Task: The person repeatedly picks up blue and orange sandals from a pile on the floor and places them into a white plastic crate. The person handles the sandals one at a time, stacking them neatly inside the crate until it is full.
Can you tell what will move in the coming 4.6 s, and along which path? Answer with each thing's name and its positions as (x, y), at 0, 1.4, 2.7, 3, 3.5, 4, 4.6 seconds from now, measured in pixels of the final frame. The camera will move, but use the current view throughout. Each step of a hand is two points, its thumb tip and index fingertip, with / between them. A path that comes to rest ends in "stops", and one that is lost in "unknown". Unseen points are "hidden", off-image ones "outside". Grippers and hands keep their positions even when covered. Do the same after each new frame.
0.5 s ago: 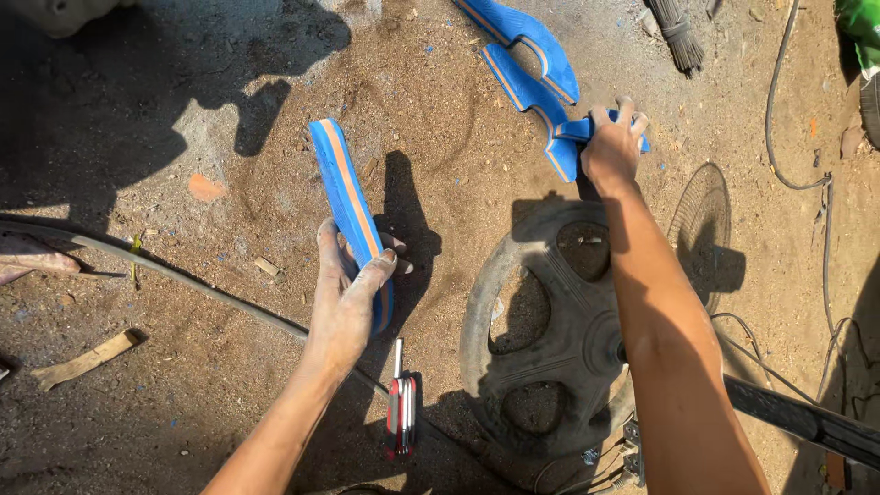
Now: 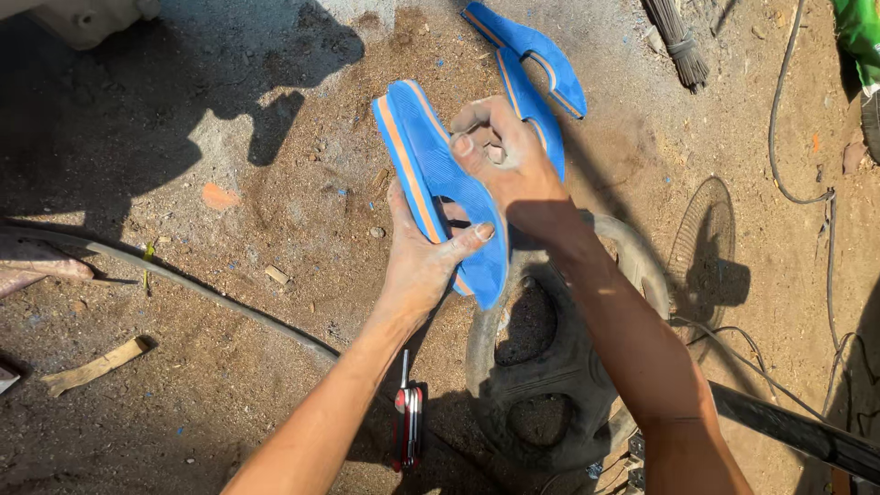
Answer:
blue and orange foam sandal piece: (411, 186) (191, 316) hidden hidden hidden hidden outside
blue and orange foam sandal piece: (451, 179) (255, 329) hidden hidden hidden hidden hidden
blue and orange foam sandal piece: (533, 107) (439, 164) hidden hidden hidden hidden outside
blue and orange foam sandal piece: (536, 48) (466, 92) hidden hidden hidden hidden hidden
left hand: (481, 236)/(427, 182) (233, 420)/(220, 299) unknown
right hand: (480, 138)/(490, 120) (460, 166)/(459, 134) unknown

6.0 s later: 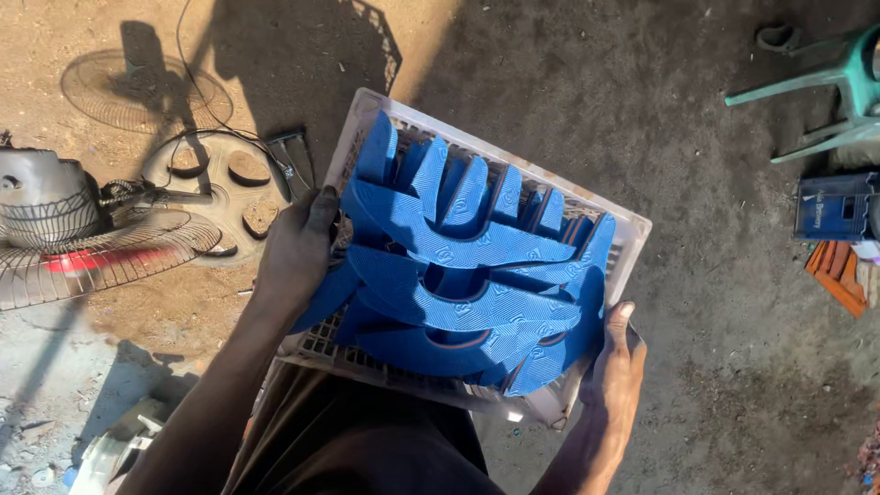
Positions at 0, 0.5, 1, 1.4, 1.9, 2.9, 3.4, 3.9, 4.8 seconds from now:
blue and orange foam sandal piece: (457, 249) (284, 31) outside outside outside outside outside outside hidden
blue and orange foam sandal piece: (461, 312) (310, 64) outside outside outside outside outside outside hidden
blue and orange foam sandal piece: (447, 359) (304, 66) outside outside outside hidden hidden hidden hidden
white plastic crate: (461, 268) outside outside outside outside outside outside outside outside
left hand: (328, 198)/(336, 210) (134, 27)/(178, 59) outside outside outside outside outside outside outside
right hand: (627, 306)/(591, 321) outside/(459, 6) outside outside outside outside outside outside outside

